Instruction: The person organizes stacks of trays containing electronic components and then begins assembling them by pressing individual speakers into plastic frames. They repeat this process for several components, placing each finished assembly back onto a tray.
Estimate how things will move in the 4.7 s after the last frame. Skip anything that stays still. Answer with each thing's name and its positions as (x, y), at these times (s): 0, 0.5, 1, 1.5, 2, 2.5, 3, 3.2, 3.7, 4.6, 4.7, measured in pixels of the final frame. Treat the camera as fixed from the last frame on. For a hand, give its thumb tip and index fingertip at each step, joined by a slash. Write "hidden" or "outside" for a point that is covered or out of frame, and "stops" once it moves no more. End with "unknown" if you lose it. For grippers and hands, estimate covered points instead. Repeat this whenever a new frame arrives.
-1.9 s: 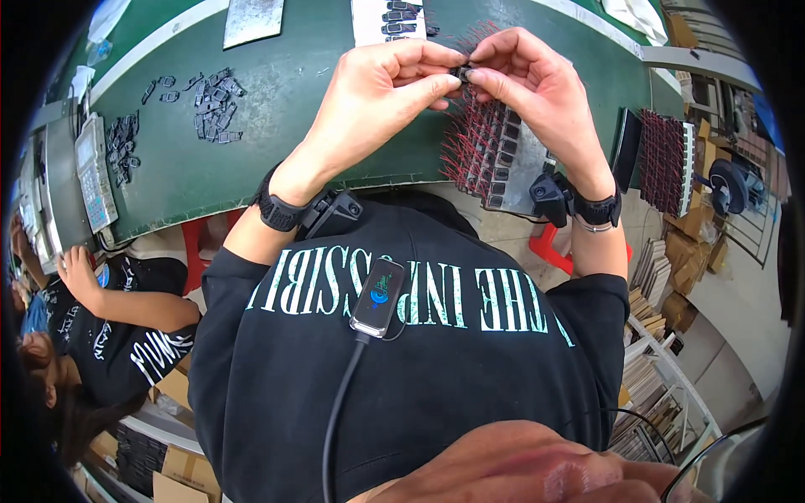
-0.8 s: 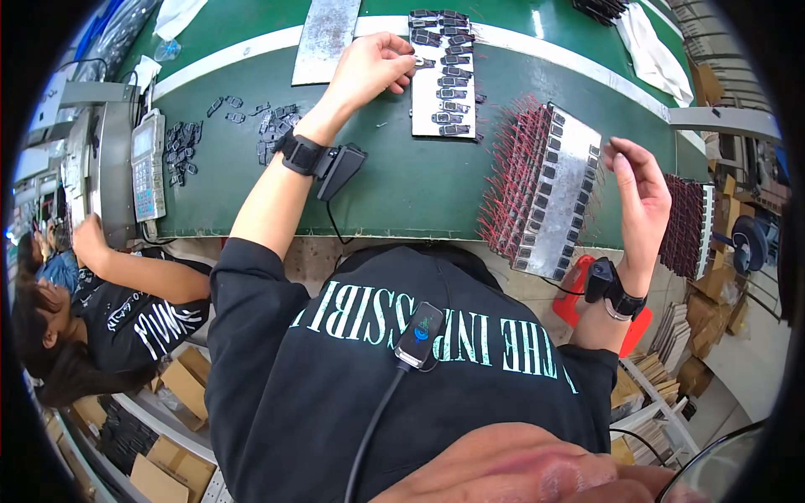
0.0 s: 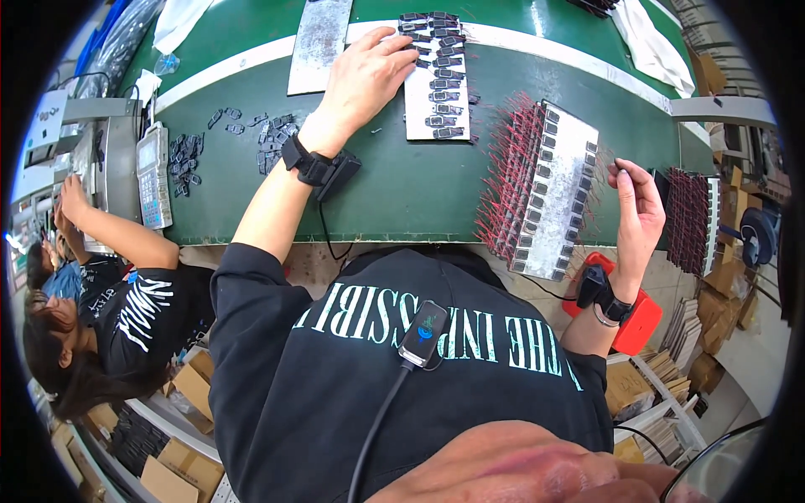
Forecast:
black plastic frame: hidden hidden hidden hidden (365, 138) (342, 150) (339, 141) (354, 134) (521, 158) (524, 164) (522, 165)
small black wired speaker: hidden (619, 175) (578, 148) (668, 182) (608, 170) (588, 160) (590, 191) (594, 195) (527, 160) stops
left hand: (411, 65)/(413, 53) (426, 67)/(424, 57) (277, 109)/(275, 94) (302, 146)/(304, 139) (357, 146)/(353, 133) (337, 156)/(329, 147) (344, 153)/(332, 136) (358, 144)/(348, 127) (507, 166)/(513, 141) (510, 169)/(517, 150) (509, 170)/(516, 152)

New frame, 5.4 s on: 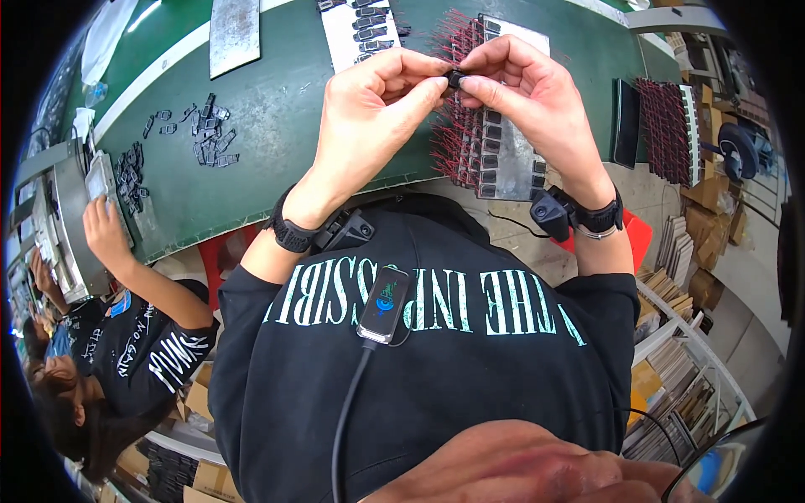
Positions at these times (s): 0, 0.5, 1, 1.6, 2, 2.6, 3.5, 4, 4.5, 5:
black plastic frame: (453, 79) (458, 84) (442, 76) (333, 22) (323, 12) stops
small black wired speaker: (455, 79) (460, 85) (441, 75) (337, 20) (329, 11) stops
black plastic frame: hidden hidden hidden hidden hidden (216, 93) (474, 78) (474, 84) (473, 85) (337, 33)
small black wired speaker: hidden hidden hidden (549, 66) (549, 80) (577, 72) (495, 79) (480, 85) (477, 85) (341, 32)
left hand: (439, 86)/(442, 69) (441, 89)/(444, 76) (434, 84)/(435, 72) (315, 27)/(310, 26) (279, 42)/(269, 46) (216, 98)/(212, 96) (468, 95)/(474, 64) (468, 96)/(475, 71) (466, 92)/(470, 72) (329, 40)/(330, 34)
right hand: (472, 82)/(464, 67) (467, 90)/(459, 63) (453, 91)/(439, 42) (561, 76)/(555, 57) (557, 91)/(553, 73) (579, 83)/(576, 71) (510, 85)/(505, 71) (497, 89)/(491, 78) (487, 87)/(485, 76) (552, 88)/(545, 59)

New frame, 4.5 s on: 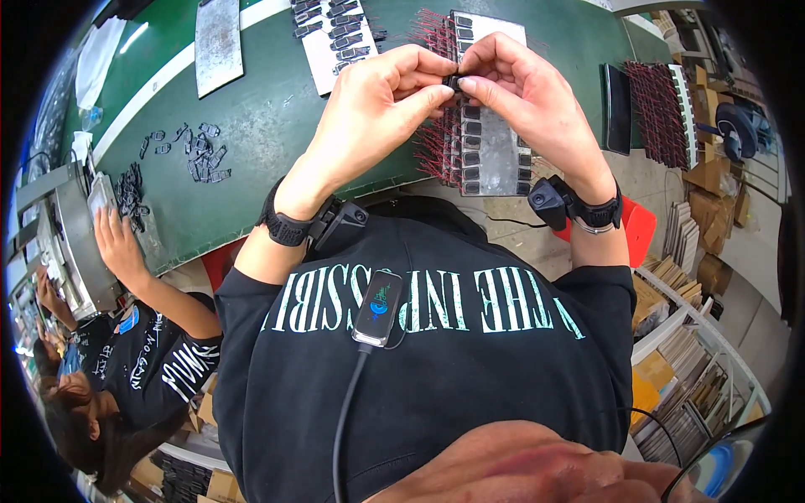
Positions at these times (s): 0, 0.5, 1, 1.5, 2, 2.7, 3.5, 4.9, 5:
black plastic frame: (453, 83) (315, 43) (306, 37) (293, 48) (311, 35) stops
small black wired speaker: (457, 83) (319, 42) (311, 35) (296, 47) (316, 34) stops
black plastic frame: hidden hidden hidden hidden hidden (240, 102) (436, 74) (306, 56) (314, 53)
small black wired speaker: hidden (526, 75) (526, 75) (524, 92) (574, 87) (549, 109) (442, 74) (310, 54) (318, 51)
left hand: (445, 91)/(448, 70) (308, 52)/(309, 45) (301, 44)/(290, 40) (292, 61)/(282, 48) (209, 140)/(202, 141) (244, 113)/(228, 110) (422, 80)/(432, 58) (294, 59)/(295, 58) (297, 57)/(296, 58)
right hand: (467, 84)/(464, 73) (533, 79)/(524, 50) (540, 87)/(536, 69) (533, 92)/(534, 83) (585, 97)/(583, 77) (562, 113)/(552, 95) (459, 79)/(452, 66) (548, 107)/(544, 78) (543, 116)/(537, 92)

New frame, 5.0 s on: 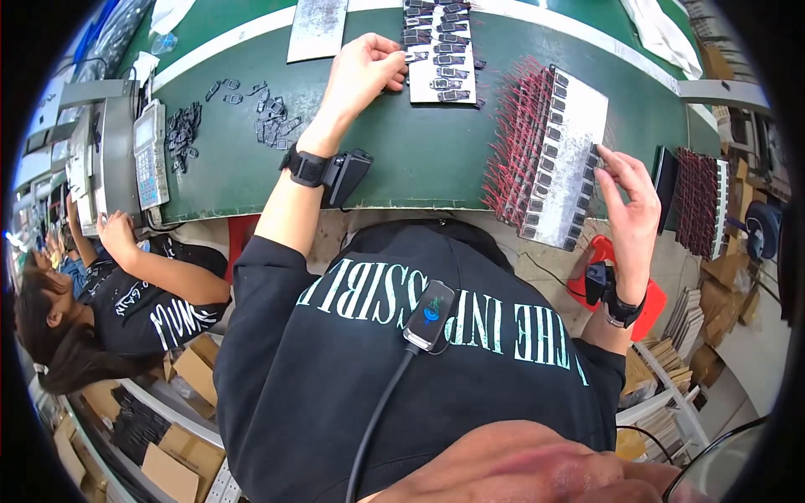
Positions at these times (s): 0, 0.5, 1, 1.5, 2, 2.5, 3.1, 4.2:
black plastic frame: hidden hidden hidden hidden hidden (287, 108) (357, 96) (551, 133)
small black wired speaker: (595, 150) (595, 150) (595, 150) (597, 143) (592, 149) (660, 157) (632, 164) (561, 143)
left hand: (401, 55)/(397, 56) (413, 57)/(413, 41) (412, 57)/(415, 42) (409, 52)/(415, 38) (223, 117)/(219, 108) (293, 129)/(292, 121) (343, 97)/(348, 89) (522, 143)/(545, 133)
right hand: (602, 173)/(602, 151) (607, 174)/(606, 153) (606, 172)/(606, 151) (605, 164)/(607, 142) (598, 159)/(599, 146) (667, 167)/(660, 149) (638, 174)/(633, 150) (573, 151)/(558, 140)

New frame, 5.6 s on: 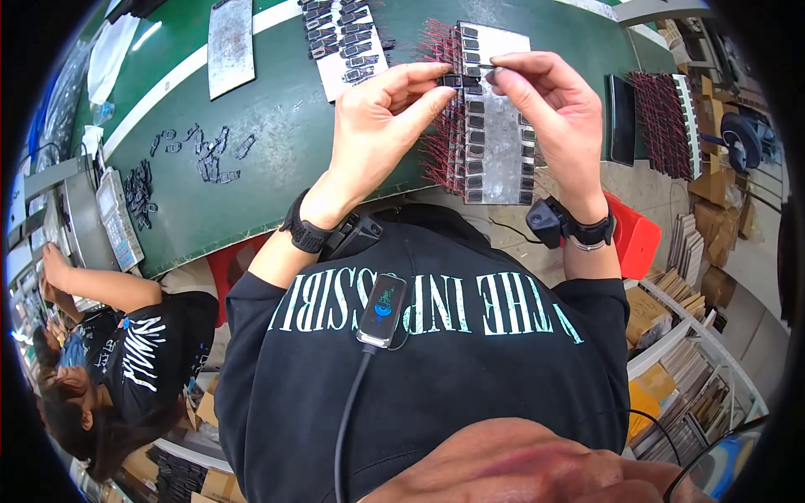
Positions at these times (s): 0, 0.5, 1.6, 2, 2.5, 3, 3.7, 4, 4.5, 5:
black plastic frame: (457, 80) (451, 79) (456, 87) (442, 94) (327, 76) (337, 70) (326, 72) stops
small black wired speaker: (492, 77) (467, 80) (459, 87) (445, 93) (331, 75) (341, 70) (331, 71) stops
black plastic frame: hidden hidden hidden hidden hidden hidden (229, 171) (264, 123) (447, 88) (448, 87)
small black wired speaker: hidden hidden hidden hidden (526, 114) (526, 114) (527, 134) (570, 102) (457, 88) (453, 87)
left hand: (442, 100)/(441, 69) (441, 96)/(440, 67) (443, 99)/(449, 74) (422, 109)/(429, 94) (305, 79)/(303, 71) (322, 73)/(316, 60) (223, 174)/(219, 166) (264, 133)/(264, 120) (440, 103)/(453, 72) (438, 96)/(452, 71)
right hand: (505, 77)/(497, 61) (481, 86)/(475, 70) (470, 89)/(464, 71) (450, 109)/(438, 81) (542, 138)/(537, 113) (542, 134)/(536, 108) (544, 131)/(540, 116) (582, 110)/(577, 94) (476, 93)/(468, 78) (474, 92)/(470, 80)

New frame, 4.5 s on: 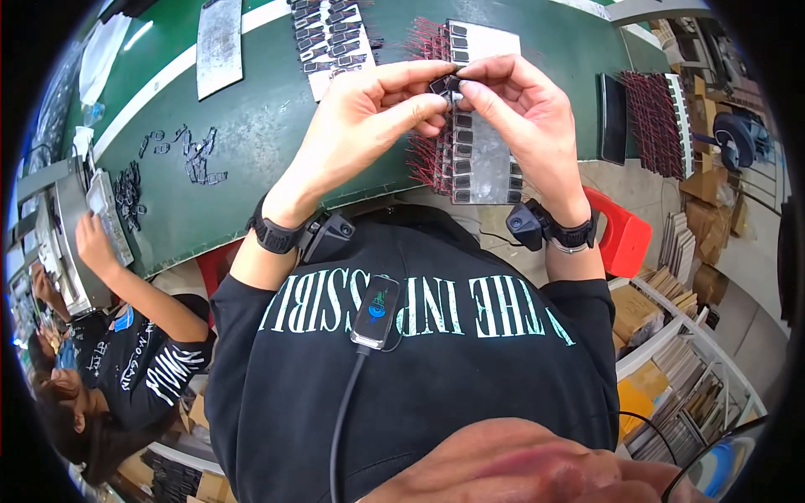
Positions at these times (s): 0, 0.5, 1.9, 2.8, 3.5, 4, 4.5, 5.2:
black plastic frame: (443, 84) (444, 84) (449, 85) (434, 100) (321, 78) (329, 75) stops
small black wired speaker: (453, 84) (448, 84) (453, 85) (436, 100) (326, 77) (334, 74) stops
black plastic frame: hidden hidden hidden hidden hidden hidden (203, 150) (339, 92)
small black wired speaker: hidden hidden hidden hidden (523, 146) (529, 150) (608, 125) (546, 120)
left hand: (435, 99)/(449, 68) (433, 91)/(448, 67) (435, 86)/(445, 76) (420, 112)/(419, 104) (306, 81)/(302, 79) (314, 81)/(309, 81) (199, 159)/(193, 155) (325, 109)/(323, 93)
right hand: (472, 90)/(465, 74) (470, 89)/(466, 77) (468, 95)/(456, 79) (447, 117)/(442, 91) (531, 157)/(528, 136) (536, 155)/(536, 140) (609, 135)/(607, 119) (552, 123)/(539, 105)

